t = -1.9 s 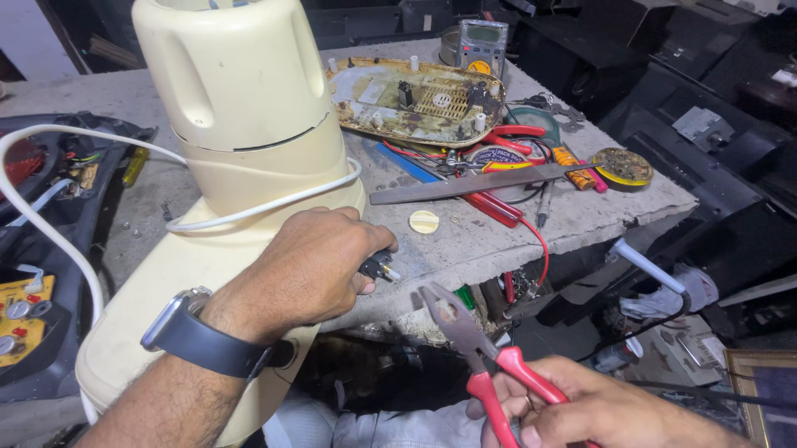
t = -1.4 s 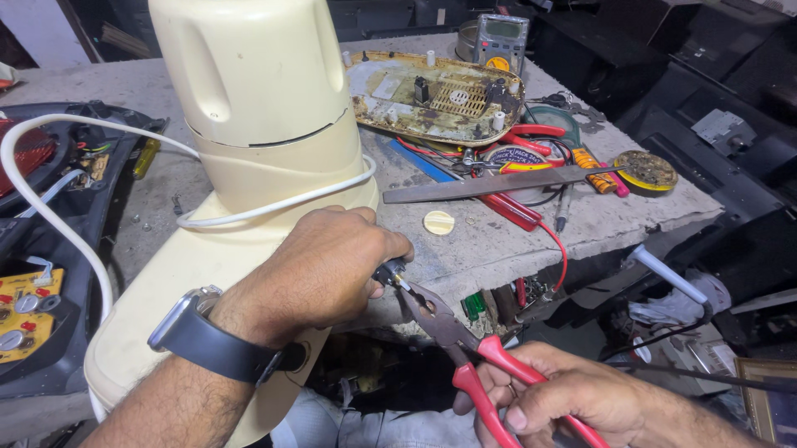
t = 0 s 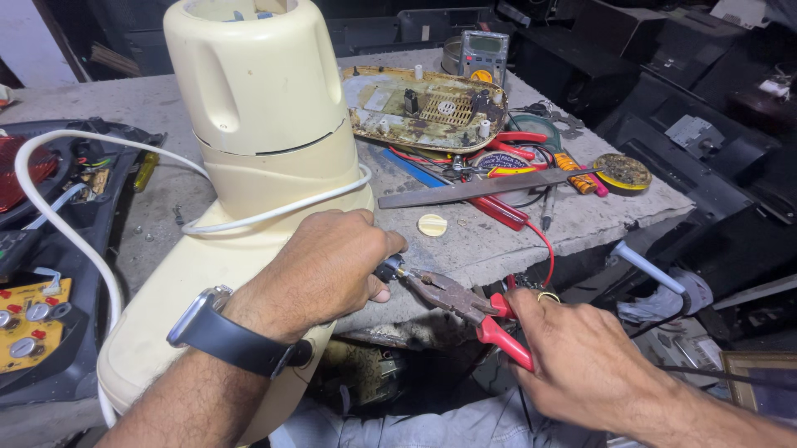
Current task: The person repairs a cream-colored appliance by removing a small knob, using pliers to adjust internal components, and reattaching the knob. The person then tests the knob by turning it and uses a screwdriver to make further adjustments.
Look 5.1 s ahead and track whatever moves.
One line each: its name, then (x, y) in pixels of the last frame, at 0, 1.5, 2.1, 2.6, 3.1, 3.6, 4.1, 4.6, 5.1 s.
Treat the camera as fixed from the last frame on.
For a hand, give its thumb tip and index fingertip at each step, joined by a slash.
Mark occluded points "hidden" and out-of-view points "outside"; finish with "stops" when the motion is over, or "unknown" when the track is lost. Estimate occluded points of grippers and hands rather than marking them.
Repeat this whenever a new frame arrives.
red-handled combination pliers: (483, 314) (490, 324) (487, 306) (495, 332) (496, 333) (471, 194) (460, 182) stops
left hand: (384, 303)/(398, 249) (383, 303)/(389, 256) (387, 306)/(383, 267) (385, 310)/(390, 266) (388, 307)/(391, 257) (391, 309)/(398, 253) (398, 298)/(388, 253) stops
right hand: (520, 361)/(527, 314) (506, 368)/(508, 322) (521, 355)/(516, 305) (516, 388)/(503, 331) (521, 393)/(490, 346) (482, 235)/(497, 171) (424, 272)/(418, 254) (421, 266)/(423, 284) (424, 275)/(435, 281)

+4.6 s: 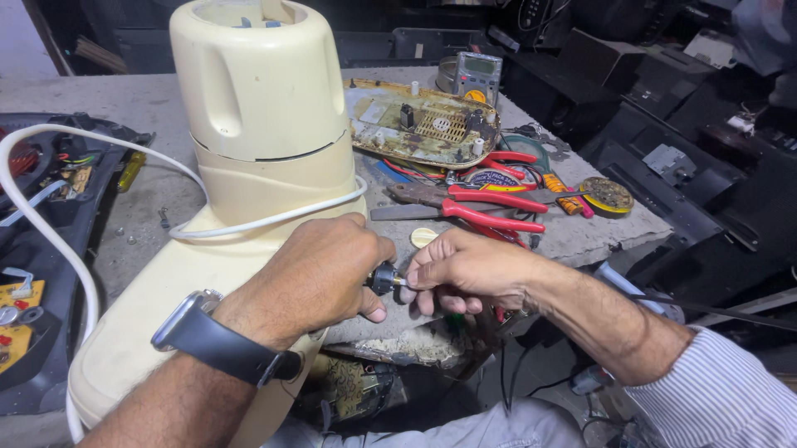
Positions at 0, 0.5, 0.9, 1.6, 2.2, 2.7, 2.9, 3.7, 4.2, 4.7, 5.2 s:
small round cream knob: (423, 236) (423, 236) (423, 236) (425, 249) (417, 256) (418, 258) (415, 255) (417, 258) (416, 259) (419, 261) (409, 263)
black rotary switch with shaft: (384, 279) (384, 278) (386, 274) (385, 266) stops
left hand: (377, 325)/(383, 265) (383, 324)/(381, 267) (388, 320)/(386, 258) (391, 304)/(375, 259) (394, 304)/(365, 267) (390, 304)/(379, 275) (389, 301)/(379, 272) (390, 300)/(375, 266) stops
right hand: (413, 282)/(415, 300) (415, 290)/(426, 298) (441, 261)/(438, 253) (432, 246)/(429, 253) (426, 260)/(419, 254) (422, 258)/(421, 261) (418, 253)/(419, 263) (421, 259)/(427, 276) (419, 257)/(422, 270) (435, 245)/(436, 263) (427, 274)/(415, 256)

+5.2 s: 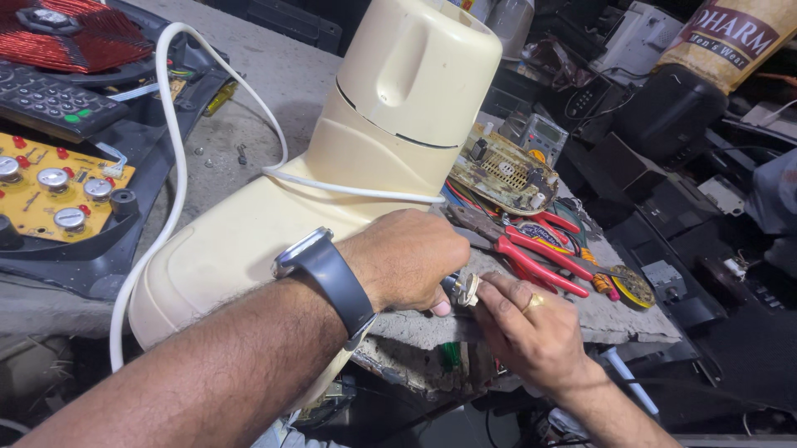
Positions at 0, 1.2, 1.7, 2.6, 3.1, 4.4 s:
right hand: (479, 305)/(480, 284) (472, 298)/(474, 287) (475, 302)/(474, 286) (477, 281)/(470, 294) (473, 291)/(466, 291) (481, 298)/(480, 279)

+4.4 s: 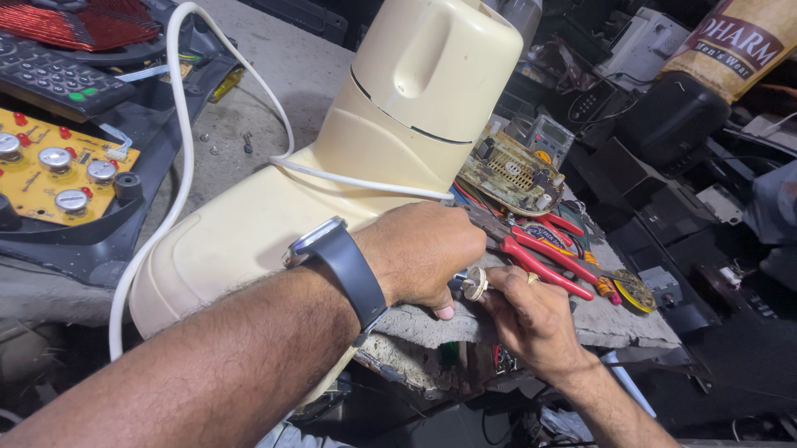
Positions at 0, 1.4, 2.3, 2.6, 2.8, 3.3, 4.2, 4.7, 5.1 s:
small round cream knob: (476, 284) (484, 289) (498, 285) (493, 291) (493, 290) (487, 292) stops
left hand: (441, 318)/(447, 270) (433, 304)/(455, 274) (431, 306)/(456, 273) (431, 311)/(456, 275) (437, 312)/(457, 273) (442, 303)/(468, 276) stops

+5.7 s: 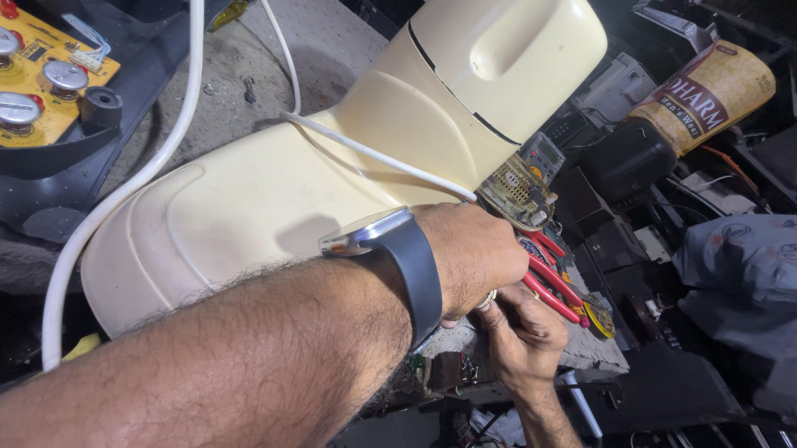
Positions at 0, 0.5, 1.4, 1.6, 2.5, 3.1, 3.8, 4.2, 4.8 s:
small round cream knob: (487, 299) (486, 298) (488, 299) (486, 298) (523, 327) (545, 329) (491, 316) (476, 300) (474, 303)
left hand: (447, 309)/(476, 285) (440, 315)/(473, 284) (447, 306)/(469, 283) (451, 303)/(466, 282) (458, 323)/(461, 282) (453, 328)/(452, 286) (451, 329)/(455, 286) (445, 324)/(455, 282) (439, 317)/(458, 285)
right hand: (481, 302)/(487, 287) (482, 302)/(487, 289) (482, 303)/(489, 286) (485, 302)/(492, 286) (525, 331)/(515, 315) (538, 334)/(533, 322) (502, 322)/(493, 307) (483, 310)/(477, 292) (473, 312)/(474, 290)

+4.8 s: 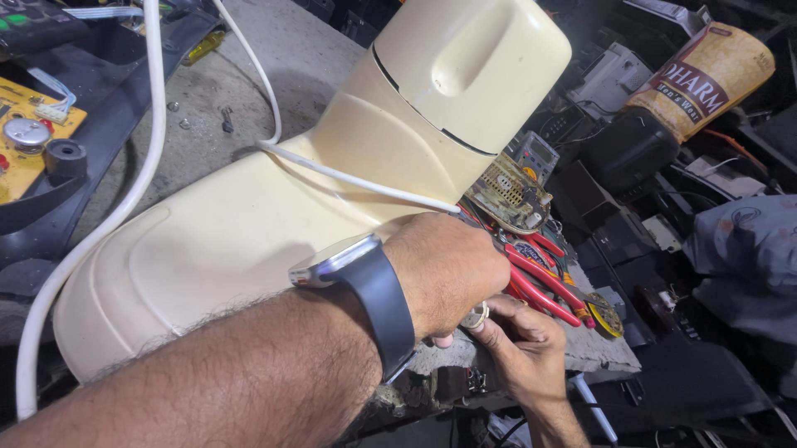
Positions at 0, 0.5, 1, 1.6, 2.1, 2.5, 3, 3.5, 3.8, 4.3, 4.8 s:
small round cream knob: (476, 315) (475, 314) (475, 317) (475, 316) (474, 315) (473, 315) (478, 315) (538, 317) (522, 317) (540, 325) (540, 325)
black rotary switch with shaft: hidden hidden hidden hidden hidden hidden (466, 311) (459, 312) (460, 313) (448, 313) (457, 315)
left hand: (437, 335)/(454, 301) (450, 325)/(458, 301) (441, 319)/(459, 300) (443, 329)/(460, 304) (439, 323)/(460, 299) (435, 324)/(459, 298) (442, 341)/(445, 298) (453, 344)/(456, 297) (452, 351)/(454, 304) (446, 353)/(444, 305) (456, 355)/(457, 302)
right hand: (475, 325)/(475, 302) (472, 321)/(475, 298) (471, 323)/(475, 302) (471, 321)/(473, 301) (472, 325)/(477, 304) (468, 324)/(473, 304) (475, 329)/(477, 311) (528, 331)/(536, 317) (520, 328)/(519, 313) (628, 279)/(625, 272) (551, 251)/(555, 243)

